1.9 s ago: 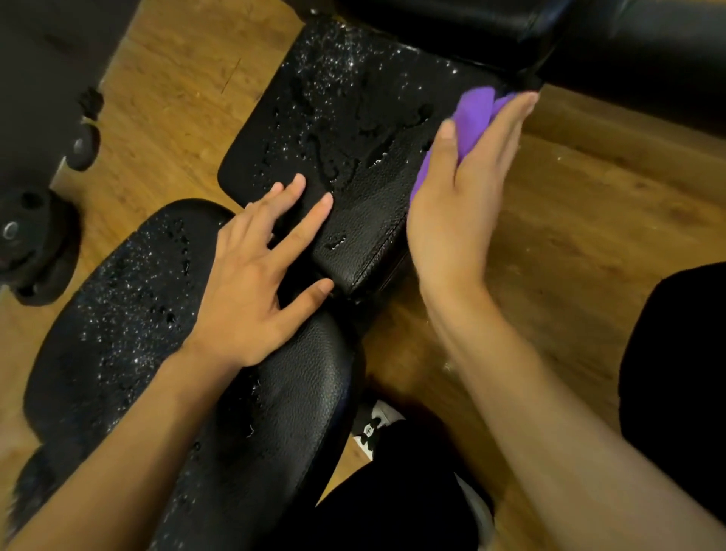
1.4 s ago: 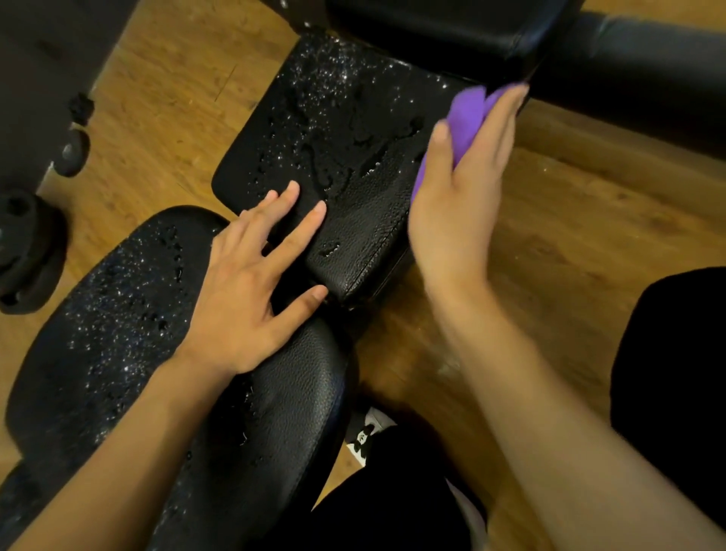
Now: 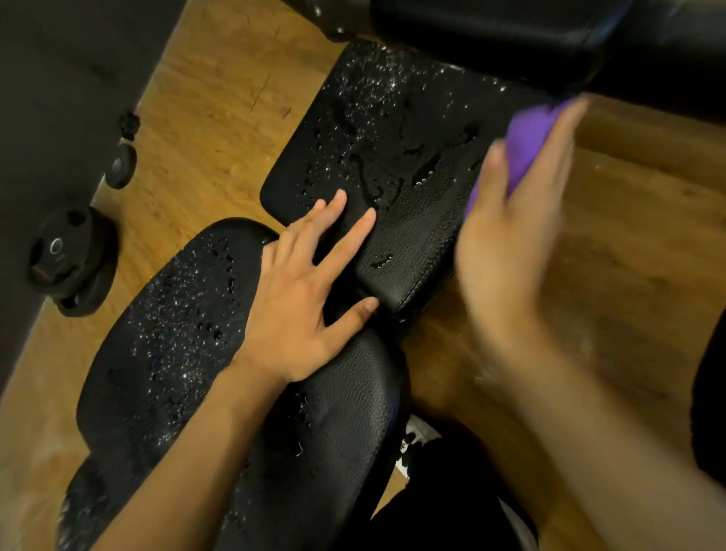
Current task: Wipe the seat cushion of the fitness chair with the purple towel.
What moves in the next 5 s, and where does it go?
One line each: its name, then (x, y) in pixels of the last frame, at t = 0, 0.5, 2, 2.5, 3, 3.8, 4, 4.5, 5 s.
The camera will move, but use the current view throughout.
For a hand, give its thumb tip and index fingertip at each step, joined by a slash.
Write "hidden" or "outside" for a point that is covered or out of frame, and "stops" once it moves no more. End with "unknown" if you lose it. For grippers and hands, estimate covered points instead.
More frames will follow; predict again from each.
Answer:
purple towel: (522, 145) (469, 228) (429, 276) (511, 156) (526, 131) (434, 246) (479, 120) (475, 138) (482, 137)
right hand: (498, 151)/(570, 115) (448, 223)/(518, 191) (413, 268)/(496, 231) (500, 150)/(574, 122) (506, 128)/(585, 104) (402, 274)/(454, 212) (466, 149)/(486, 83) (470, 155)/(482, 74) (474, 142)/(465, 94)

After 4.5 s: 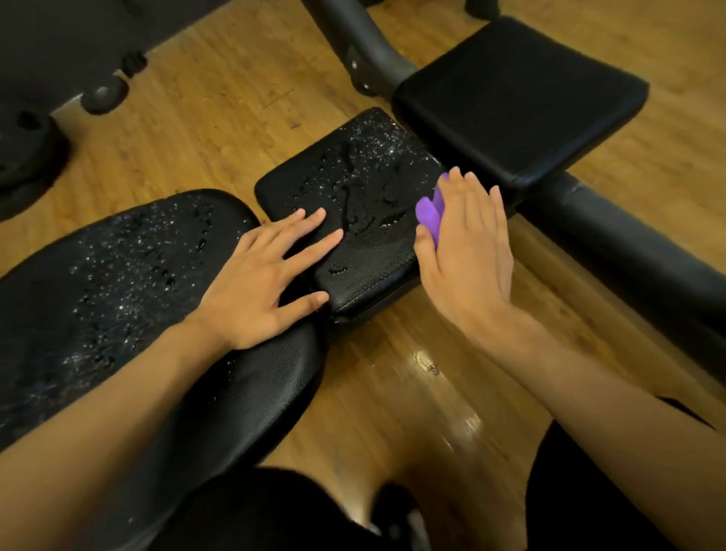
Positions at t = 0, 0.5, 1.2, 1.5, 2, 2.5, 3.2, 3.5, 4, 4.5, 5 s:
purple towel: (433, 211) (439, 213) (439, 200) (423, 176) (401, 180) (429, 182) (405, 169) (384, 141) (365, 125) (371, 130) (392, 146)
right hand: (426, 221)/(451, 173) (432, 214)/(437, 180) (431, 191)/(414, 155) (422, 175)/(419, 144) (397, 189)/(390, 146) (427, 200)/(424, 149) (398, 183)/(406, 137) (382, 159)/(391, 115) (359, 135)/(369, 95) (358, 140)/(376, 98) (377, 151)/(393, 114)

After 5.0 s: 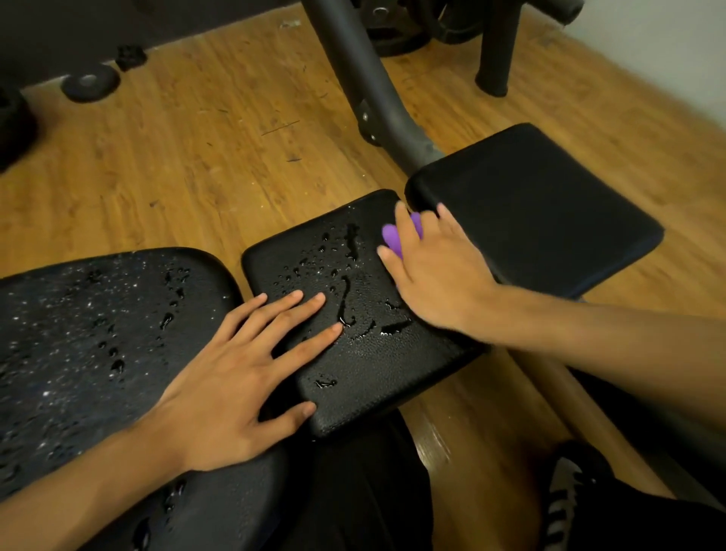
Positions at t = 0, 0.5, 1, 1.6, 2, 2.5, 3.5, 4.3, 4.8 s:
purple towel: (400, 236) (409, 250) (418, 270) (434, 277) (407, 243) (398, 228) (381, 208) (434, 287) (435, 277)
left hand: (314, 402)/(335, 319) (289, 384)/(281, 315) (216, 423)/(194, 348) (216, 421)/(195, 349) (218, 419)/(196, 347) (218, 419)/(195, 347) (229, 421)/(217, 344) (236, 422)/(219, 341) (236, 419)/(220, 340)
right hand: (385, 244)/(405, 201) (401, 266)/(413, 221) (411, 287)/(420, 236) (429, 291)/(432, 239) (404, 260)/(409, 209) (391, 245)/(405, 199) (375, 219)/(389, 175) (422, 309)/(434, 254) (430, 286)/(443, 239)

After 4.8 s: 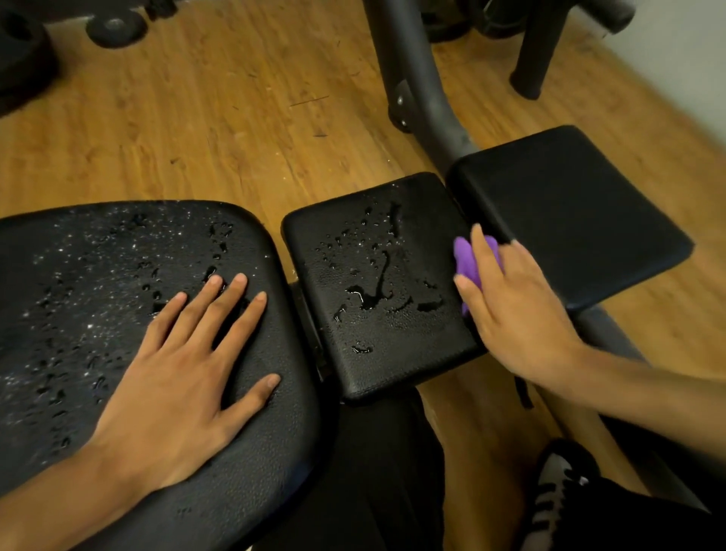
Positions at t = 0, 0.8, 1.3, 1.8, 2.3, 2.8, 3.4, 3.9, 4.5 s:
purple towel: (473, 264) (447, 222) (460, 242) (421, 218) (439, 274) (442, 255) (433, 250) (406, 243) (443, 293)
right hand: (469, 271)/(484, 228) (434, 230)/(454, 195) (440, 244)/(458, 207) (408, 211)/(424, 165) (431, 281)/(430, 225) (428, 332)/(446, 234) (434, 279)/(435, 258) (405, 273)/(395, 224) (444, 331)/(432, 268)

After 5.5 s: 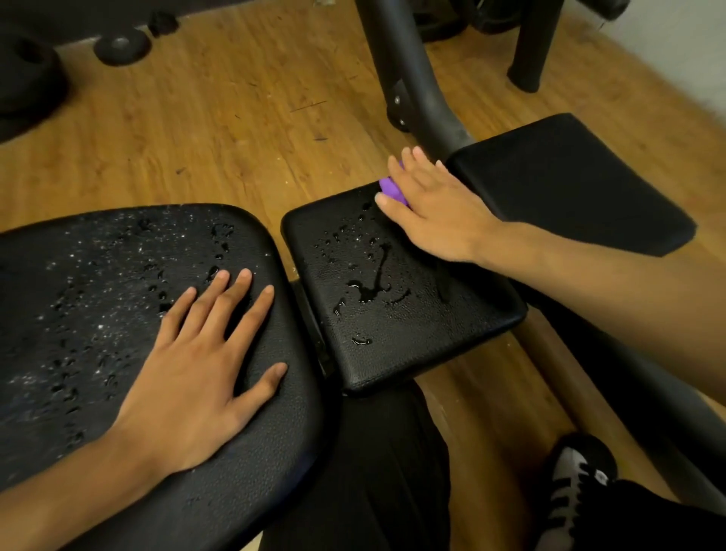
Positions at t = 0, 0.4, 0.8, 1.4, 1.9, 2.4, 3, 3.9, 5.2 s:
purple towel: (396, 191) (412, 223) (416, 218) (393, 198) (368, 183) (372, 204) (377, 223) (336, 205) (365, 263)
right hand: (378, 199)/(394, 157) (399, 262)/(392, 207) (412, 256)/(402, 213) (385, 237)/(378, 195) (360, 193)/(365, 158) (355, 234)/(348, 198) (371, 258)/(354, 218) (329, 217)/(319, 187) (365, 272)/(358, 223)

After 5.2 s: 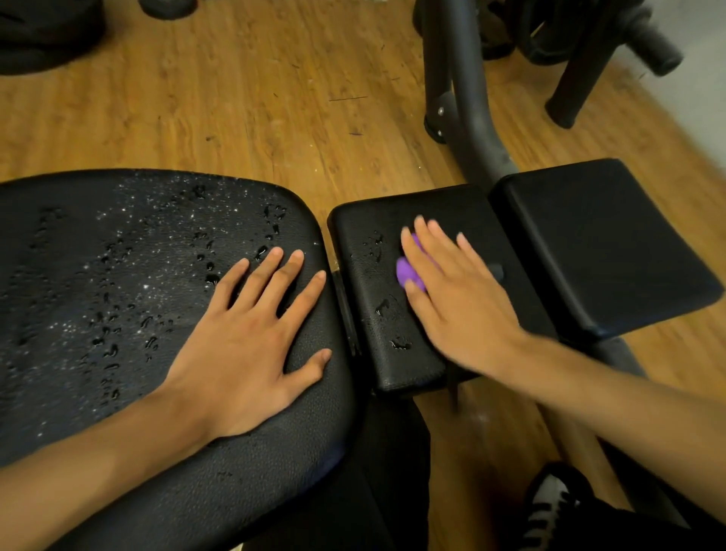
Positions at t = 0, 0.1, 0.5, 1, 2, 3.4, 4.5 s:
purple towel: (412, 268) (394, 218) (400, 327) (372, 290) (403, 199) (340, 269) (353, 299)
left hand: (324, 345)/(311, 277) (327, 344)/(312, 276) (327, 346)/(314, 275) (328, 345)/(315, 272) (331, 343)/(319, 274) (330, 345)/(306, 267) (332, 342)/(306, 261)
right hand: (412, 278)/(410, 228) (390, 225)/(393, 184) (397, 349)/(386, 295) (364, 320)/(360, 269) (386, 213)/(401, 175) (338, 291)/(329, 241) (353, 328)/(346, 275)

